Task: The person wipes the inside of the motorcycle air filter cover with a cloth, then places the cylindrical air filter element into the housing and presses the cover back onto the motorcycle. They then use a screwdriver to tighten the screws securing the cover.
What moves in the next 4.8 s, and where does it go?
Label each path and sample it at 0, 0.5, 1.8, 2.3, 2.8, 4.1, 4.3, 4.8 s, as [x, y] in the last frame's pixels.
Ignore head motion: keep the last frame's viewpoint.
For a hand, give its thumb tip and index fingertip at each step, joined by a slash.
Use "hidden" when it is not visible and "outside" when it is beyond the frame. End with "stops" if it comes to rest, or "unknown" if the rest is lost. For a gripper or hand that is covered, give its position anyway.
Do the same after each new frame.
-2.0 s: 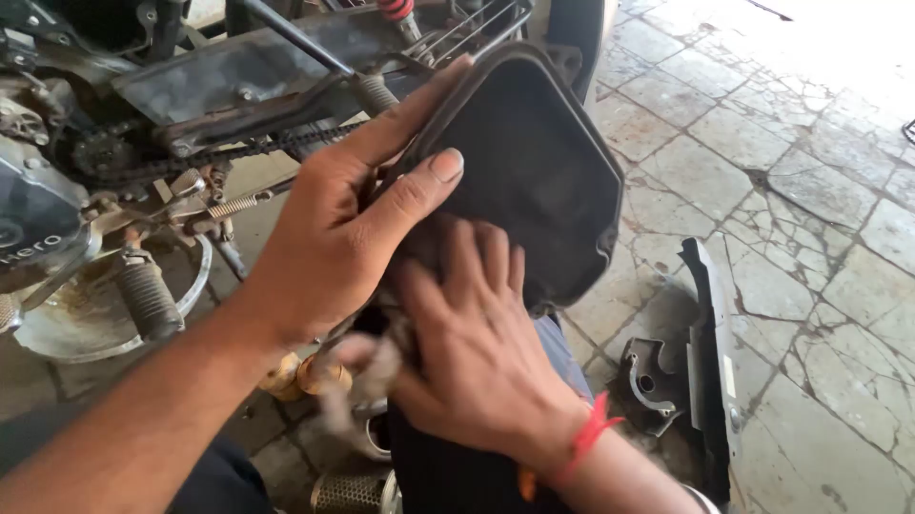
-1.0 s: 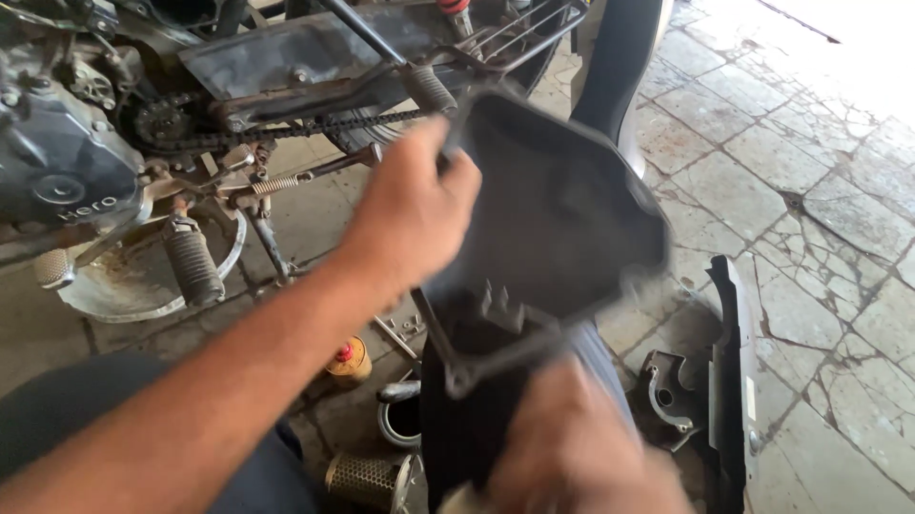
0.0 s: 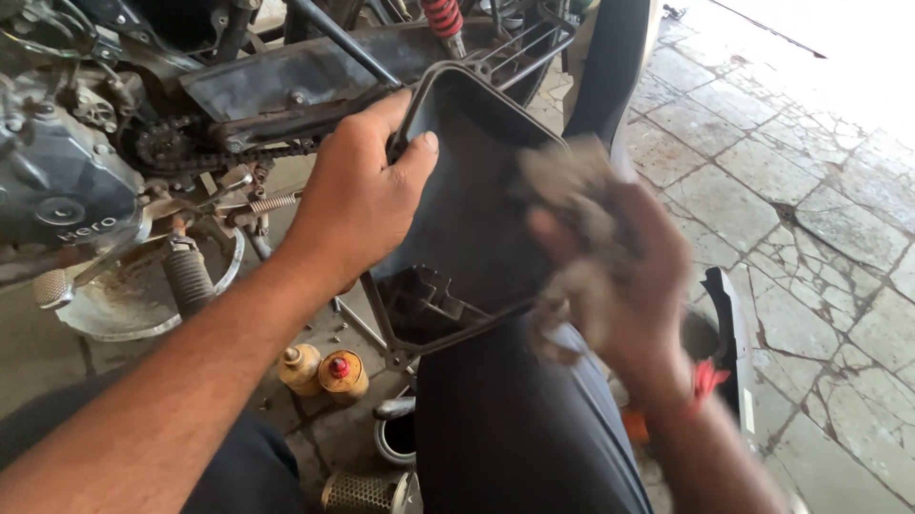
black plastic air filter cover: [465, 211] [454, 197] [385, 189] [485, 306] hidden [500, 300] stops
dirty beige cloth: [575, 236] [493, 218] [491, 222] [528, 312] hidden [546, 362] stops
yellow pleated air filter element: [397, 434] [397, 434] [397, 434] [397, 434] [397, 434] [397, 434] [397, 434] [407, 400]
perforated metal filter core: [365, 494] [365, 494] [365, 494] [365, 494] [365, 494] [365, 494] [365, 494] [401, 483]
left hand: [431, 135]/[445, 122] [407, 143]/[399, 138] [296, 110]/[319, 150] [257, 139]/[265, 186] [254, 161]/[247, 204] [236, 189]/[232, 175] [278, 279]/[259, 285] [375, 484]/[380, 459]
right hand: [543, 225]/[572, 171] [522, 248]/[538, 237] [482, 216]/[468, 172] [529, 311]/[508, 309] unknown

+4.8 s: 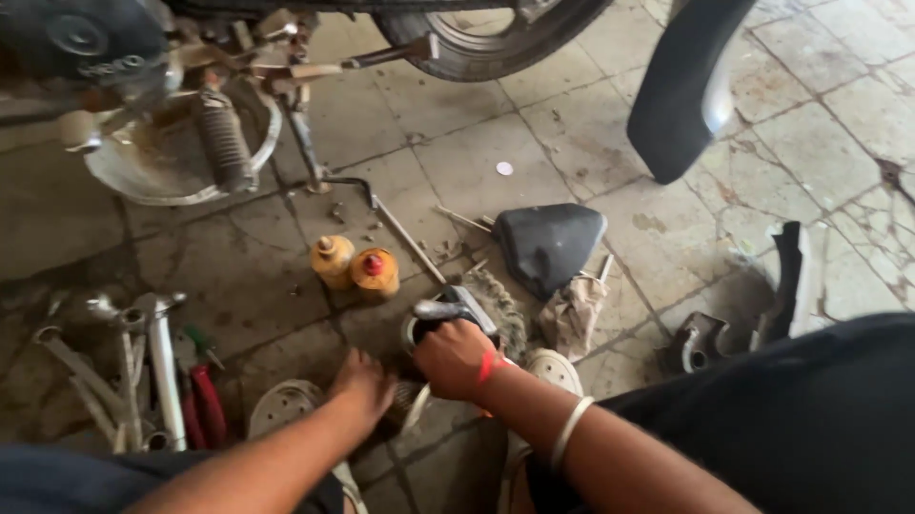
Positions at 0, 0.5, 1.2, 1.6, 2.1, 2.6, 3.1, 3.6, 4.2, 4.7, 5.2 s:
yellow pleated air filter element: [425, 337] [417, 438] outside outside outside outside outside outside outside outside outside
perforated metal filter core: [403, 403] [351, 424] hidden outside outside outside outside outside outside outside outside
left hand: [377, 399]/[385, 376] [338, 455]/[354, 418] unknown
right hand: [436, 374]/[440, 369] [388, 395]/[406, 381] outside/[501, 2] outside outside outside outside outside outside outside outside

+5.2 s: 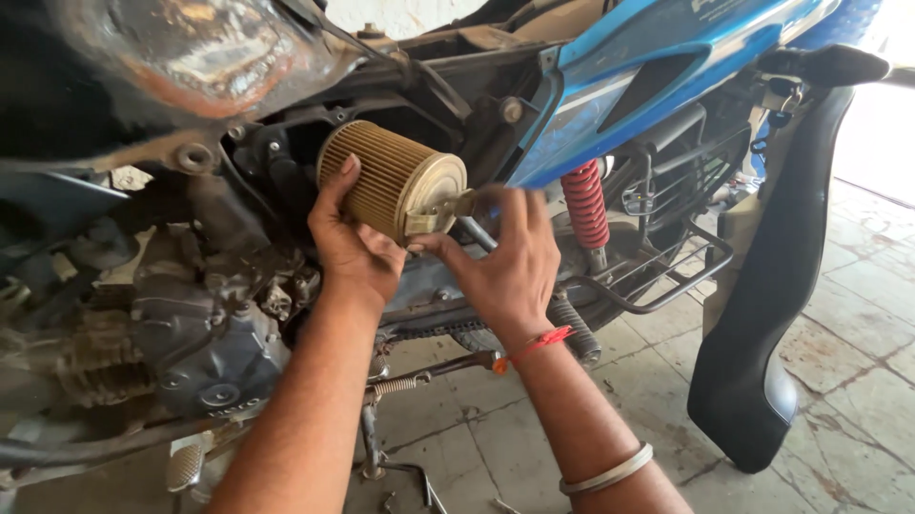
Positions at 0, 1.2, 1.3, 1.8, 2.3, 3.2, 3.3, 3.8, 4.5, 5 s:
yellow pleated air filter element: [386, 178] [394, 181] [392, 182] [367, 165] [365, 164] [353, 169] [353, 170] [345, 171] stops
perforated metal filter core: [436, 200] [449, 190] [444, 191] [417, 160] [415, 157] [403, 155] [402, 156] [395, 155] stops
left hand: [349, 168]/[370, 168] [369, 163]/[395, 170] [368, 161]/[395, 168] [339, 153]/[390, 151] [345, 147]/[384, 167] [377, 150]/[398, 172] [375, 149]/[395, 173] [364, 145]/[388, 179] stops
right hand: [419, 236]/[471, 196] [406, 220]/[463, 187] [402, 222]/[463, 182] [399, 182]/[441, 150] [398, 174]/[429, 157] [393, 165]/[396, 186] [391, 165]/[396, 185] [384, 168]/[391, 191] [394, 160]/[397, 183] [390, 161]/[397, 181]

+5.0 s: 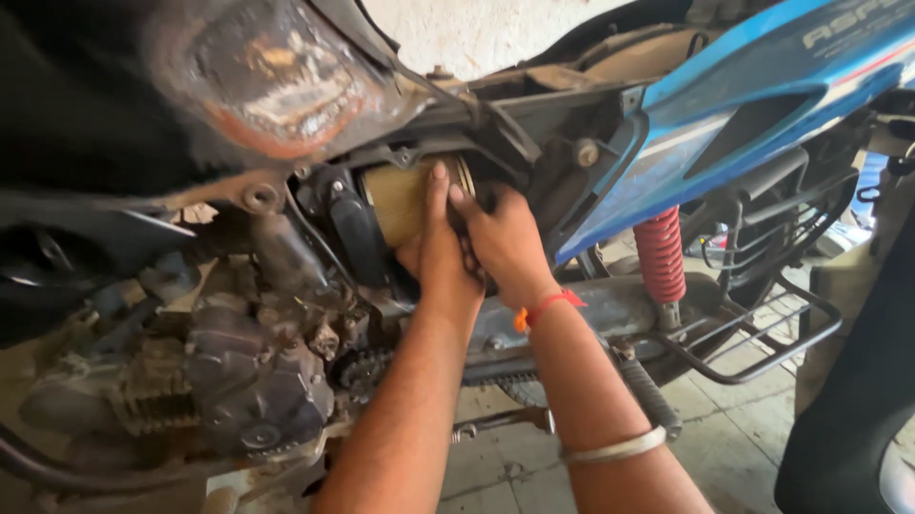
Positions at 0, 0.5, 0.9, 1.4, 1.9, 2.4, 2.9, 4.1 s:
black plastic air filter cover: hidden hidden hidden hidden outside outside outside [400, 273]
yellow pleated air filter element: [412, 200] [403, 204] [411, 193] [425, 207] [422, 218] [418, 230] [415, 242] hidden
left hand: [434, 170]/[452, 203] [431, 163]/[437, 179] [438, 169]/[449, 198] [446, 181]/[451, 195] [440, 312]/[439, 321] [378, 462]/[355, 451] [387, 471]/[365, 454] [342, 313]/[306, 268]
right hand: [454, 190]/[460, 210] [450, 192]/[458, 214] [455, 195]/[462, 207] [455, 238]/[490, 208] outside outside outside [554, 178]/[637, 94]

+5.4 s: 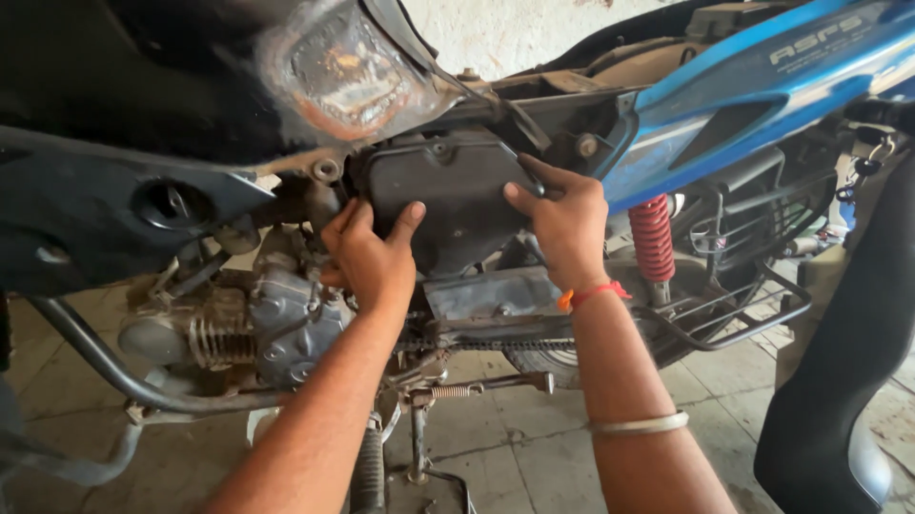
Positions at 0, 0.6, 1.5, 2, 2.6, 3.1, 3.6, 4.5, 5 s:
black plastic air filter cover: [446, 197] [441, 199] [448, 203] [457, 229] [467, 255] [466, 220] [471, 214] [460, 212] [459, 215]
green-handled screwdriver: outside outside outside outside outside outside [537, 484] [530, 272] [525, 264]
left hand: [421, 212]/[371, 199] [418, 213]/[382, 218] [430, 218]/[376, 220] unknown
right hand: [510, 191]/[527, 153] [504, 184]/[523, 153] [473, 227]/[482, 243] outside outside outside [503, 457]/[509, 452] [476, 265]/[491, 264] [479, 261]/[490, 257]

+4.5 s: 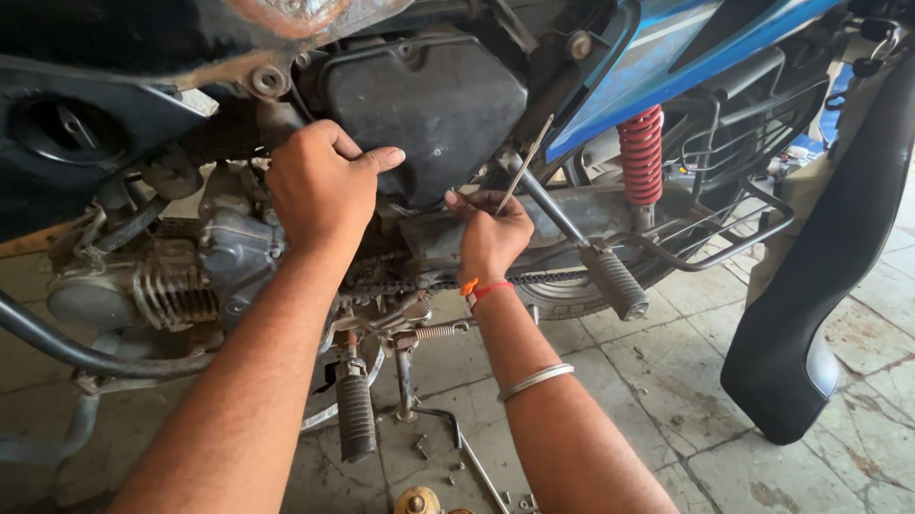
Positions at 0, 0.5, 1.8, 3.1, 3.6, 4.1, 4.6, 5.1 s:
black plastic air filter cover: [425, 114] [425, 117] [437, 167] [397, 114] [450, 96] [439, 105] [439, 99] [448, 104]
green-handled screwdriver: [512, 188] [506, 182] [511, 460] outside [251, 64] [195, 110] [199, 98] [199, 106]
left hand: [399, 154]/[355, 170] [402, 156]/[355, 173] [396, 155]/[365, 145] [405, 151]/[355, 167] [347, 160]/[350, 173] [341, 156]/[339, 163] [376, 160]/[346, 181] [346, 149]/[341, 172]
right hand: [451, 195]/[468, 193] [454, 191]/[466, 186] [497, 489]/[514, 486] [426, 49]/[459, 29] [319, 105]/[346, 74] [318, 120]/[316, 84] [301, 109]/[279, 87] [301, 108]/[297, 99]

